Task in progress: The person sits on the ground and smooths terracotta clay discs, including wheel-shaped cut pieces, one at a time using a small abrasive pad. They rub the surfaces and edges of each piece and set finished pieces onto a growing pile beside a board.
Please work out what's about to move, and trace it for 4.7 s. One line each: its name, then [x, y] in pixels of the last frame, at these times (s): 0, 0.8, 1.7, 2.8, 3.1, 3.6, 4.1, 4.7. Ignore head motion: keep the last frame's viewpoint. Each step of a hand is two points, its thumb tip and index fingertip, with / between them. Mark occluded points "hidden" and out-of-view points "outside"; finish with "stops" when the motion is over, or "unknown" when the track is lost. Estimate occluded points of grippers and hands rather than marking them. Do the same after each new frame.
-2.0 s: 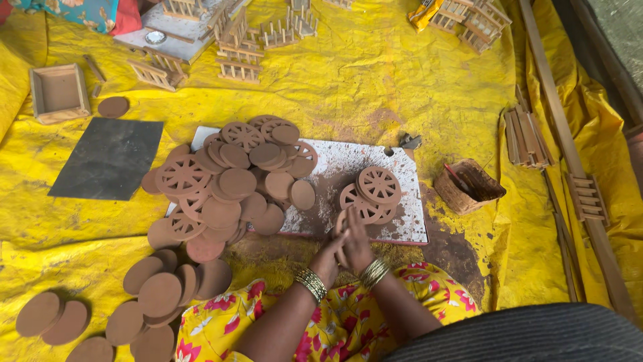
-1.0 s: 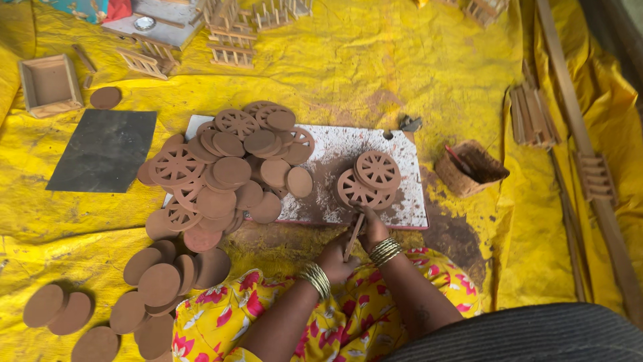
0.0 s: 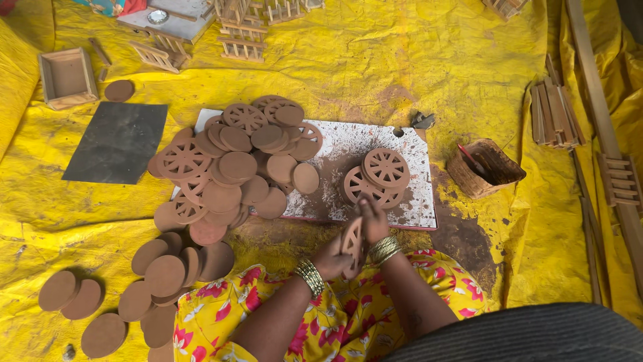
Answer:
spoked terracotta wheel: [352, 246] [339, 228] [340, 233] [334, 222] [309, 204] [314, 206] [328, 215] [337, 222]
small grey abrasive pad: hidden [350, 222] hidden [344, 220] [318, 230] [320, 228] hidden hidden
left hand: [349, 256]/[357, 225] [333, 217]/[335, 207] [343, 221]/[342, 207] [330, 216]/[329, 203] [307, 204]/[307, 195] [312, 208]/[312, 197] [330, 212]/[328, 196] [341, 215]/[341, 204]
right hand: [358, 202]/[359, 192] [348, 218]/[344, 208] [342, 222]/[344, 201] [340, 220]/[342, 203] [327, 246]/[317, 222] [328, 239]/[321, 215] [336, 223]/[334, 203] [342, 223]/[343, 203]

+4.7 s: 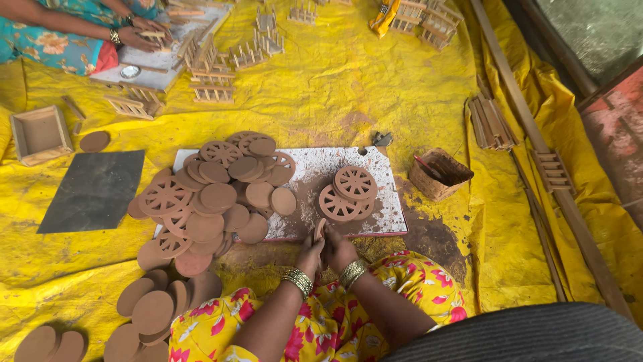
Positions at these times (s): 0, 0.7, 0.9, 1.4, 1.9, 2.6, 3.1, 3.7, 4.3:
spoked terracotta wheel: [320, 241] [318, 229] [301, 228] [316, 249] [304, 247] [318, 250] [307, 237] [320, 245] [318, 243]
small grey abrasive pad: hidden hidden [308, 250] hidden hidden [324, 246] [319, 253] [336, 227] [340, 228]
left hand: [323, 234]/[321, 224] [321, 220]/[320, 212] [297, 215]/[298, 211] [319, 236]/[318, 228] [290, 232]/[301, 226] [309, 230]/[311, 227] [302, 227]/[306, 222] [302, 233]/[317, 230] [298, 232]/[313, 228]
right hand: [325, 241]/[323, 222] [325, 237]/[323, 221] [314, 259]/[301, 239] [319, 243]/[314, 226] [307, 239]/[302, 239] [321, 247]/[314, 230] [325, 252]/[313, 239] [332, 230]/[338, 215] [335, 226]/[341, 218]

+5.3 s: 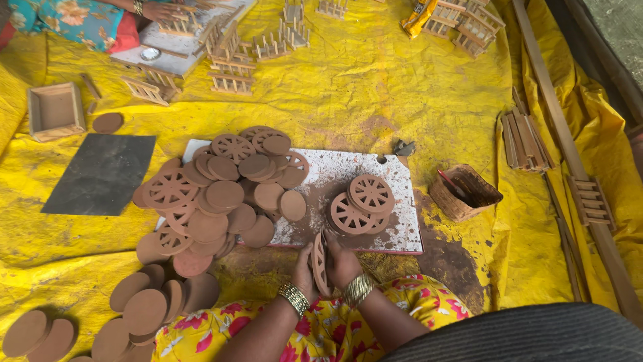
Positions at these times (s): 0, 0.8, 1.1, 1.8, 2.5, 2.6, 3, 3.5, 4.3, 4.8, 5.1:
spoked terracotta wheel: [320, 263] [302, 252] [310, 258] [320, 264] [324, 269] [322, 269] [310, 259] [297, 251] [315, 264] [299, 249] [318, 272]
small grey abrasive pad: hidden [306, 262] [318, 271] hidden hidden hidden [317, 274] [305, 270] [322, 276] [311, 279] [314, 276]
left hand: [307, 243]/[325, 241] [289, 233]/[302, 228] [297, 238]/[309, 234] [312, 243]/[320, 237] [315, 245]/[331, 245] [312, 242]/[328, 243] [300, 236]/[311, 237] [290, 230]/[296, 224] [311, 239]/[312, 234] [296, 233]/[302, 227] [316, 244]/[318, 240]
right hand: [324, 256]/[325, 228] [308, 287]/[306, 262] [322, 271]/[319, 243] [323, 267]/[325, 240] [328, 255]/[326, 230] [324, 257]/[322, 237] [318, 268]/[316, 255] [314, 283]/[305, 262] [325, 277]/[319, 251] [314, 286]/[307, 263] [315, 263]/[315, 251]

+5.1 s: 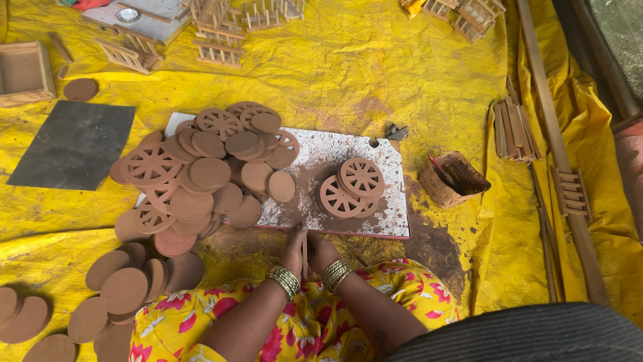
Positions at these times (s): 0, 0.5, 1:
spoked terracotta wheel: [304, 253] [298, 242] [306, 244]
small grey abrasive pad: [300, 258] [306, 253] [322, 226]
left hand: [303, 226]/[305, 222] [293, 215]/[303, 221] [299, 221]/[310, 216]
right hand: [302, 245]/[302, 233] [310, 253]/[300, 241] [333, 223]/[331, 203]

